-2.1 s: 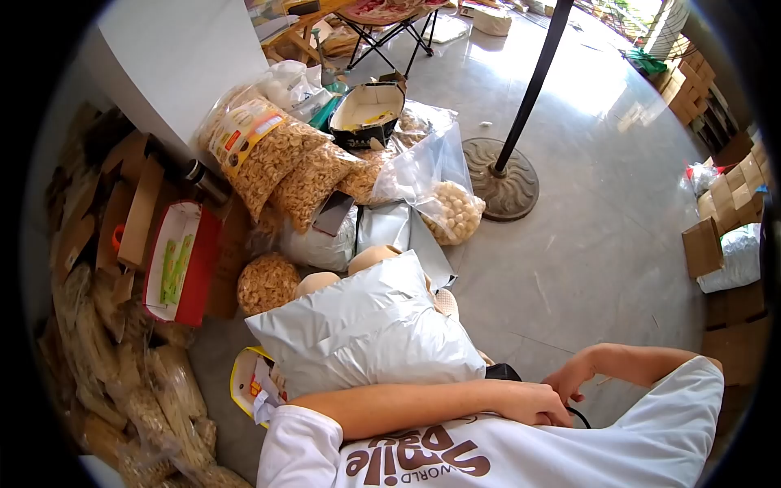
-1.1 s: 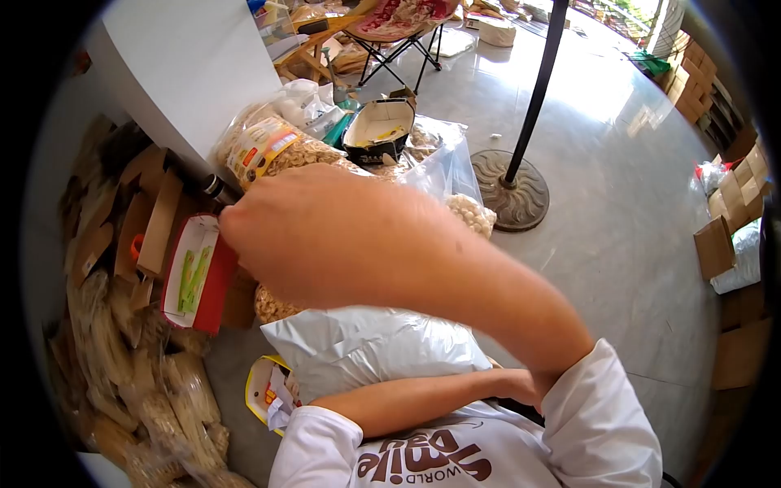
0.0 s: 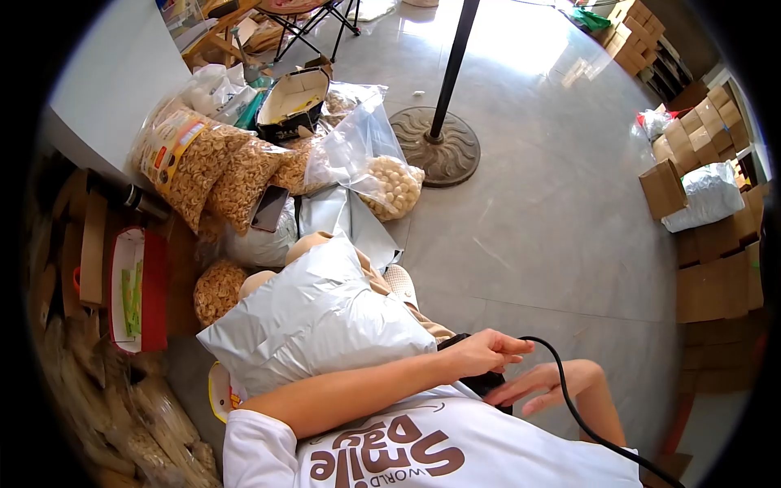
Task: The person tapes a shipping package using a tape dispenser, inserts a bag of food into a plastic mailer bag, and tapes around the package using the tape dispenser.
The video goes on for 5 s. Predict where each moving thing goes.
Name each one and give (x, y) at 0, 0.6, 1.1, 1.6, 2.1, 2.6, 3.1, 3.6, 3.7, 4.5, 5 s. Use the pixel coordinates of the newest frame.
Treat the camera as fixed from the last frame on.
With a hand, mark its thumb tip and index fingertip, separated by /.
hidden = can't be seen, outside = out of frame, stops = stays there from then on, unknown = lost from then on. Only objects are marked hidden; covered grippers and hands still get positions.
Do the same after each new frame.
left hand: (512, 362)/(533, 347) (514, 347)/(525, 335) (542, 415)/(545, 416) (565, 474)/(574, 464) (564, 453)/(568, 444) (515, 384)/(477, 390) (384, 370)/(393, 356) (236, 383)/(244, 367) (216, 391)/(222, 373) (176, 416)/(179, 401) (226, 398)/(195, 357)
right hand: (526, 415)/(500, 401) (573, 334)/(569, 332) (637, 422)/(607, 389) (653, 479)/(639, 477) unknown

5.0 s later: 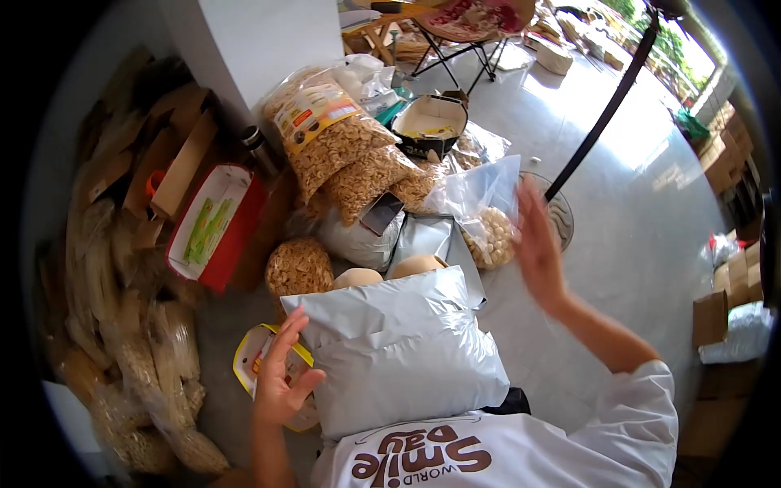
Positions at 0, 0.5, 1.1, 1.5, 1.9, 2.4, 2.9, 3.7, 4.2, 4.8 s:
filled gray plastic mailer package: (398, 349) (400, 351) (399, 349) (396, 348) (344, 365) (280, 408) (288, 401) (290, 406) (284, 399) (281, 394)
blue and orange tape dispenser: hidden hidden hidden hidden hidden (405, 309) (405, 309) (412, 305) (418, 322) (420, 324)
left hand: (327, 373)/(303, 321) (358, 383)/(323, 333) (340, 384)/(315, 348) (329, 387)/(315, 361) (255, 404)/(250, 380) (198, 411)/(188, 389) (197, 404)/(187, 387) (196, 404)/(187, 391) (197, 397)/(189, 387) (198, 392)/(190, 382)
right hand: (509, 238)/(527, 185) (521, 407)/(522, 388) (474, 330)/(470, 297) (476, 330)/(454, 319) (429, 334)/(416, 329) (343, 373)/(328, 369) (376, 325)/(376, 329) (416, 328)/(419, 315) (417, 358)/(417, 328) (420, 354)/(415, 349)

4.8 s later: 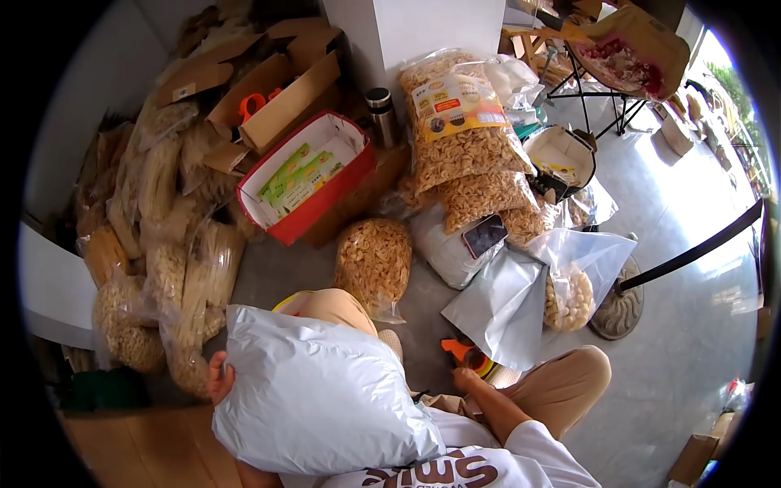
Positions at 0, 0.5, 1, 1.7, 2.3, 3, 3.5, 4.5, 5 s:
filled gray plastic mailer package: (320, 393) (337, 397) (456, 425) (460, 419) (453, 446) (439, 453) outside (469, 424) (478, 423)
blue and orange tape dispenser: (470, 356) (448, 343) (630, 351) (615, 398) (659, 393) (604, 433) outside (603, 432) (610, 428)
left hand: (231, 364)/(224, 350) (251, 358)/(247, 347) (439, 371)/(446, 362) (471, 423)/(499, 418) (486, 404)/(514, 396) (455, 466)/(474, 442) (443, 448)/(456, 453) (386, 411)/(378, 414) (410, 429)/(396, 425)
right hand: (454, 380)/(450, 373) (460, 343)/(470, 330) (702, 353)/(682, 343) (673, 407)/(654, 391) (712, 435)/(709, 406) (678, 450)/(662, 418) outside/(580, 460) (618, 443)/(617, 420) (622, 433)/(615, 416)

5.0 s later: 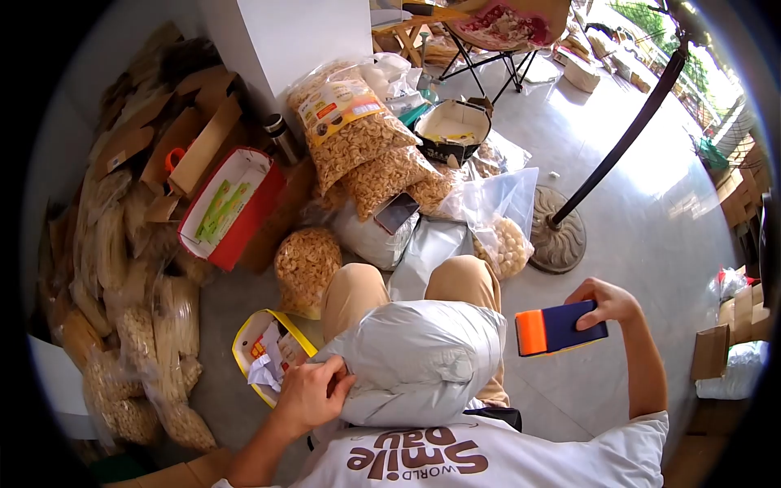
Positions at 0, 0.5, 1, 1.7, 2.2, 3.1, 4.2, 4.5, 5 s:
filled gray plastic mailer package: (415, 360) (396, 360) (413, 371) (436, 398) (417, 376) (433, 375) (420, 347) (424, 344) (335, 342)
blue and orange tape dispenser: (561, 328) (528, 337) (580, 329) (699, 285) (641, 336) (620, 347) (591, 348) (561, 358) (449, 356)
left hand: (351, 380)/(338, 379) (456, 380)/(451, 339) (384, 413)/(398, 359) (342, 446)/(294, 360) (325, 416)/(357, 356) (491, 385)/(501, 343) (362, 368)/(388, 320) (350, 357)/(380, 329) (313, 346)/(316, 293)
right hand: (578, 328)/(566, 318) (541, 341)/(536, 327) (601, 335)/(586, 310) (732, 297)/(728, 224) (676, 334)/(666, 279) (648, 362)/(630, 328) (614, 355)/(604, 340) (575, 363)/(570, 351) (474, 364)/(471, 344)

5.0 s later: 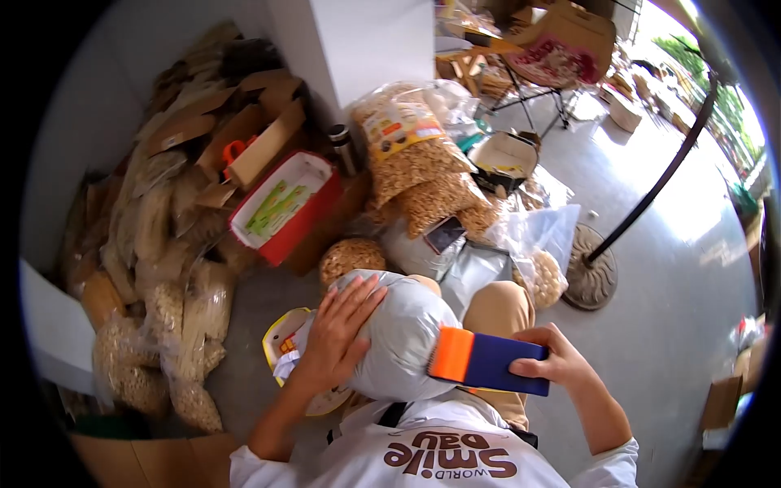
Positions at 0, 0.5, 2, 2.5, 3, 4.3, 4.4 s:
filled gray plastic mailer package: (393, 335) (365, 332) (363, 319) (345, 315) (430, 335) (450, 327) (452, 328)
blue and orange tape dispenser: (491, 361) (424, 325) (507, 381) (436, 362) (521, 324) (564, 378) (559, 373)
left hand: (372, 336)/(380, 291) (288, 293)/(332, 273) (293, 276)/(302, 259) (271, 283)/(299, 279) (402, 365)/(364, 280) (467, 361)/(486, 341) (469, 363)/(486, 338)
right hand: (514, 368)/(509, 354) (468, 328)/(460, 294) (535, 394)/(526, 376) (461, 383)/(454, 362) (568, 314)/(568, 294) (573, 406)/(591, 369) (555, 410)/(590, 378)

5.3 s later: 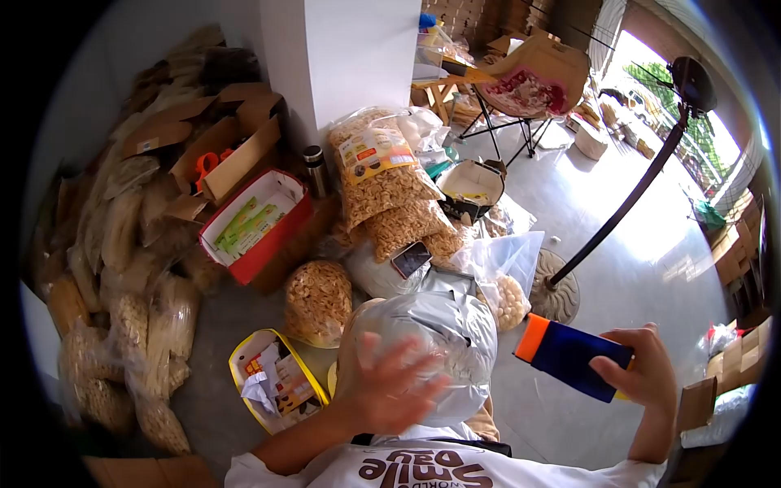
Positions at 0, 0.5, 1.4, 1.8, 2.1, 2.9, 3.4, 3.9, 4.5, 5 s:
filled gray plastic mailer package: (427, 351) (439, 359) (410, 383) (410, 383) (411, 376) (351, 351) (334, 341) (350, 322) (445, 330) (460, 331)
blue and orange tape dispenser: (574, 359) (588, 340) (479, 395) (539, 404) (516, 410) (399, 353) (455, 388) (451, 362) (492, 355) (561, 391)
left hand: (424, 394)/(434, 365) (433, 341)/(436, 300) (409, 348)/(411, 357) (359, 335)/(358, 342) (371, 342)/(373, 340) (341, 360)/(336, 299) (285, 337)/(296, 319) (327, 325)/(346, 318) (431, 370)/(420, 307) (427, 368)/(427, 317)
right hand: (592, 364)/(598, 349) (647, 320)/(628, 316) (542, 411)/(510, 376) (568, 400)/(562, 389) (537, 411)/(527, 402) (428, 339)/(414, 359) (476, 393)/(474, 388) (512, 367)/(501, 331) (532, 367)/(511, 362) (587, 403)/(578, 390)

